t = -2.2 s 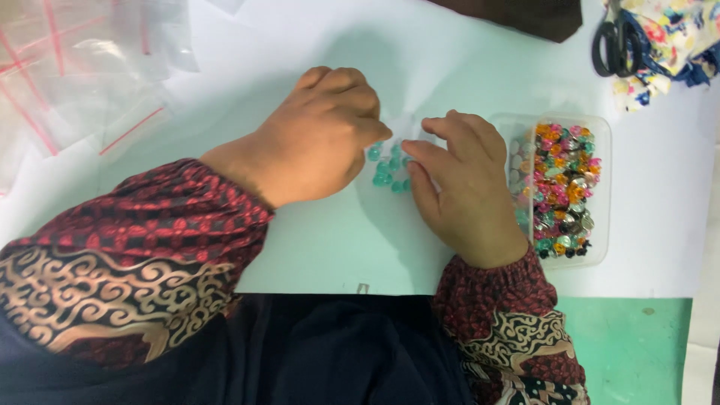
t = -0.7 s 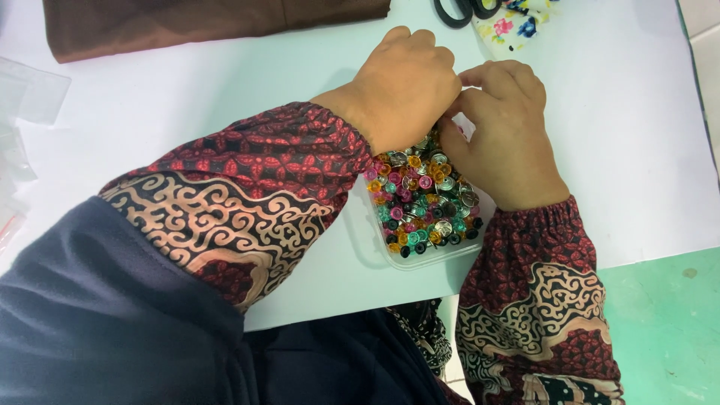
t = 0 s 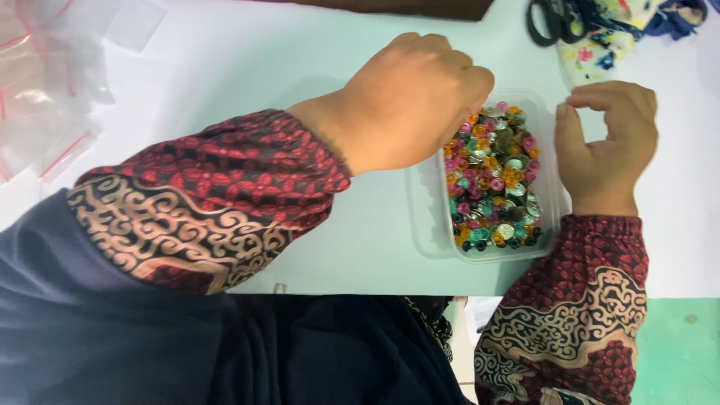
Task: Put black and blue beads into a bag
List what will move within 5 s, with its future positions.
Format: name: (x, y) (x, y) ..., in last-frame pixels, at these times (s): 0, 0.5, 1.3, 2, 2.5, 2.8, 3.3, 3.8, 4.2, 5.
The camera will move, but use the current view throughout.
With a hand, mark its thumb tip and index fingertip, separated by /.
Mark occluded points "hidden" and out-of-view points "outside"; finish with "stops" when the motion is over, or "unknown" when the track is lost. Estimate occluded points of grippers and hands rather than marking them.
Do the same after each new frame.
left hand: (441, 97)/(445, 113) (240, 132)/(238, 134) (261, 175)/(270, 161) (243, 157)/(257, 148) (241, 158)/(256, 159) (242, 166)/(254, 174) (246, 169)/(267, 178) (253, 168)/(261, 161) (264, 180)/(262, 160) (262, 175)/(261, 163)
right hand: (566, 104)/(569, 104) (478, 165)/(477, 168) (294, 139)/(290, 143) (326, 134)/(303, 149) (332, 142)/(306, 157) (320, 153)/(289, 170) (324, 155)/(295, 167) (338, 147)/(302, 147) (337, 148)/(299, 149) (332, 147)/(300, 151)

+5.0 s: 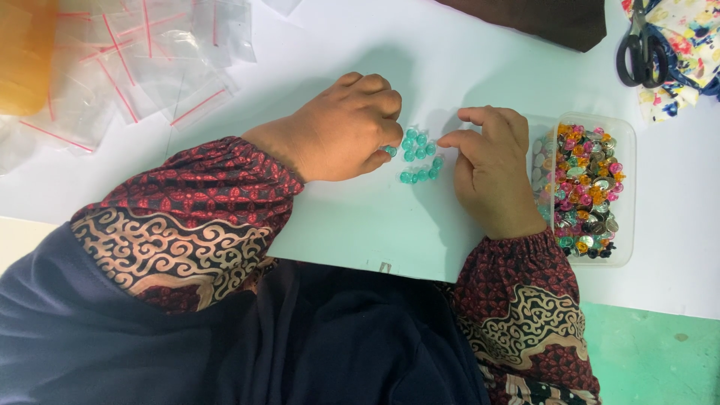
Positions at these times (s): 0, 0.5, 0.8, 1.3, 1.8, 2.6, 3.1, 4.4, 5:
left hand: (385, 158)/(386, 147) (386, 156)/(385, 145) (385, 155)/(386, 145) (388, 156)/(390, 145) (416, 165)/(423, 159) (437, 200)/(451, 199) (412, 311)/(432, 296) (454, 321)/(486, 296) (323, 344)/(340, 319)
right hand: (472, 145)/(441, 143) (438, 144)/(433, 144) (446, 137)/(437, 134) (444, 141)/(445, 135) (424, 164)/(423, 166) (440, 205)/(444, 214) (417, 293)/(431, 310) (566, 277)/(570, 264) (346, 276)/(348, 268)

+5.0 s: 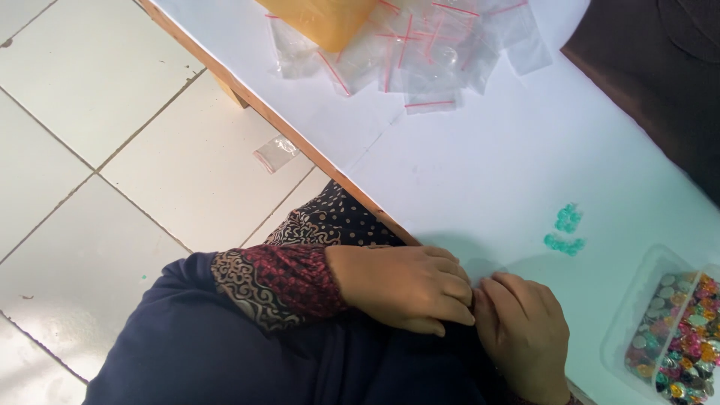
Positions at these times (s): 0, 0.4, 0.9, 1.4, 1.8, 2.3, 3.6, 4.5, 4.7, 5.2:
small clear zip bag with red seal: (450, 47) (450, 47) (450, 47) (450, 47) (476, 57) (716, 138) (642, 160) (624, 166) (636, 164) (629, 169)
left hand: (444, 332)/(471, 321) (374, 165)/(371, 147) (372, 145)/(378, 130) (374, 149)/(383, 133) (383, 158)/(395, 133) (667, 145)/(697, 116) (624, 161)/(631, 160) (620, 148)/(635, 145) (630, 145)/(658, 132) (602, 189)/(680, 152)
right hand: (481, 290)/(484, 284) (425, 202)/(426, 203) (425, 143)/(427, 123) (439, 101)/(439, 89) (457, 111)/(466, 74) (675, 205)/(715, 167) (641, 171)/(660, 166) (635, 172)/(646, 188) (641, 171)/(645, 192) (631, 173)/(640, 185)

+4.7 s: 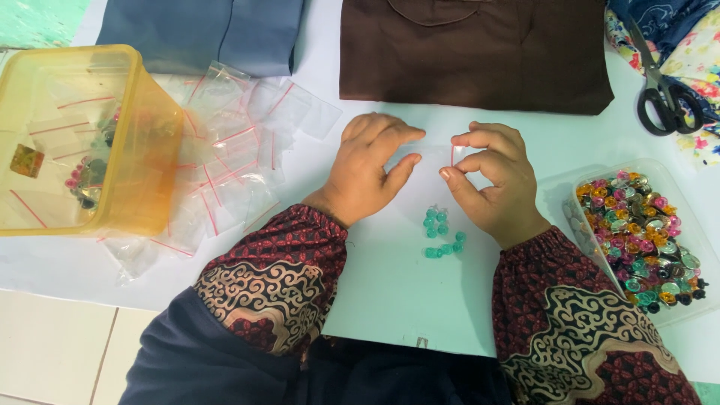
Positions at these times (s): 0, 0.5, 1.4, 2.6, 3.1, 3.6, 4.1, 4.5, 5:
small clear zip bag with red seal: (439, 161) (438, 167) (423, 163) (426, 380) outside (389, 359) (390, 348) (353, 354) (384, 358)
left hand: (418, 155)/(423, 137) (440, 189)/(451, 140) (441, 185)/(436, 141) outside/(449, 345) outside (415, 389)/(407, 325) (418, 377)/(406, 313) (383, 381)/(366, 308) (415, 385)/(404, 323)
right hand: (443, 167)/(461, 179) (436, 174)/(451, 177) (463, 249)/(458, 250) (474, 396)/(475, 379) outside (440, 282)/(432, 266) (432, 337)/(447, 327) (441, 282)/(429, 274) (441, 286)/(428, 288)

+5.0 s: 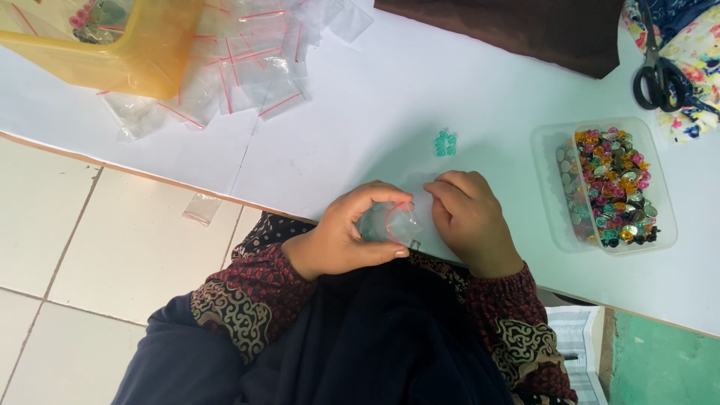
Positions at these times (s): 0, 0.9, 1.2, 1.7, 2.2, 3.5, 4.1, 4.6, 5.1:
small clear zip bag with red seal: (389, 224) (410, 230) (402, 199) (395, 205) (394, 209) (391, 219) stops
bunch of translucent turquoise beads: (446, 143) (446, 143) (446, 143) (446, 143) (446, 143) (374, 223) stops
left hand: (411, 252)/(412, 197) (430, 255)/(435, 198) (423, 226)/(420, 171) (417, 232)/(414, 176) (418, 235)/(412, 180) (413, 246)/(412, 191) stops
right hand: (442, 186)/(430, 185) (464, 156)/(455, 143) (451, 151)/(448, 141) (460, 160)/(460, 168) (475, 169)/(475, 172) (456, 148)/(446, 148) (420, 210)/(404, 206) (441, 167)/(432, 155) (437, 204)/(430, 192)

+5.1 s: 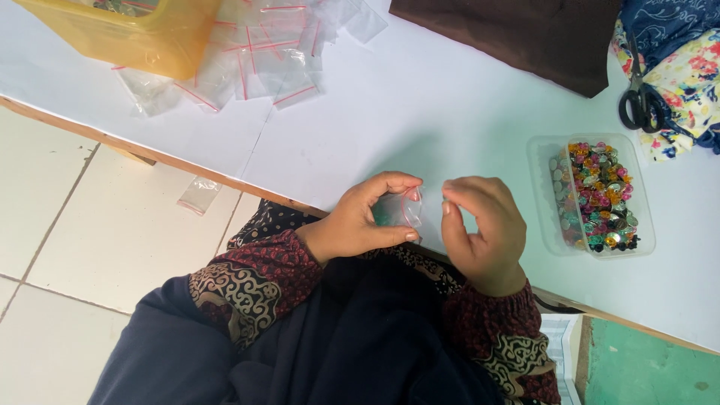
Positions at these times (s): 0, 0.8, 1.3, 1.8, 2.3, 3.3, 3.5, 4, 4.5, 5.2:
small clear zip bag with red seal: (401, 210) (453, 119) (474, 92) (466, 98) (475, 87) (466, 76) (472, 81) (470, 74) (465, 78) (473, 93)
bunch of translucent turquoise beads: (381, 215) (419, 155) (427, 146) (434, 138) (445, 133) (449, 125) (452, 123) (449, 122) (441, 123) (445, 134)
left hand: (419, 236)/(419, 183) (465, 116)/(485, 94) (468, 94)/(469, 99) (466, 84)/(470, 83) (458, 108)/(464, 91) (456, 98)/(461, 84) (455, 87)/(461, 78) (453, 106)/(462, 85) (456, 117)/(463, 85) (455, 119)/(461, 97)
right hand: (447, 198)/(442, 185) (469, 126)/(473, 122) (481, 99)/(484, 96) (469, 115)/(484, 97) (477, 103)/(479, 104) (466, 115)/(480, 95) (470, 111)/(484, 95) (479, 105)/(485, 83) (473, 112)/(482, 89) (477, 103)/(484, 88)

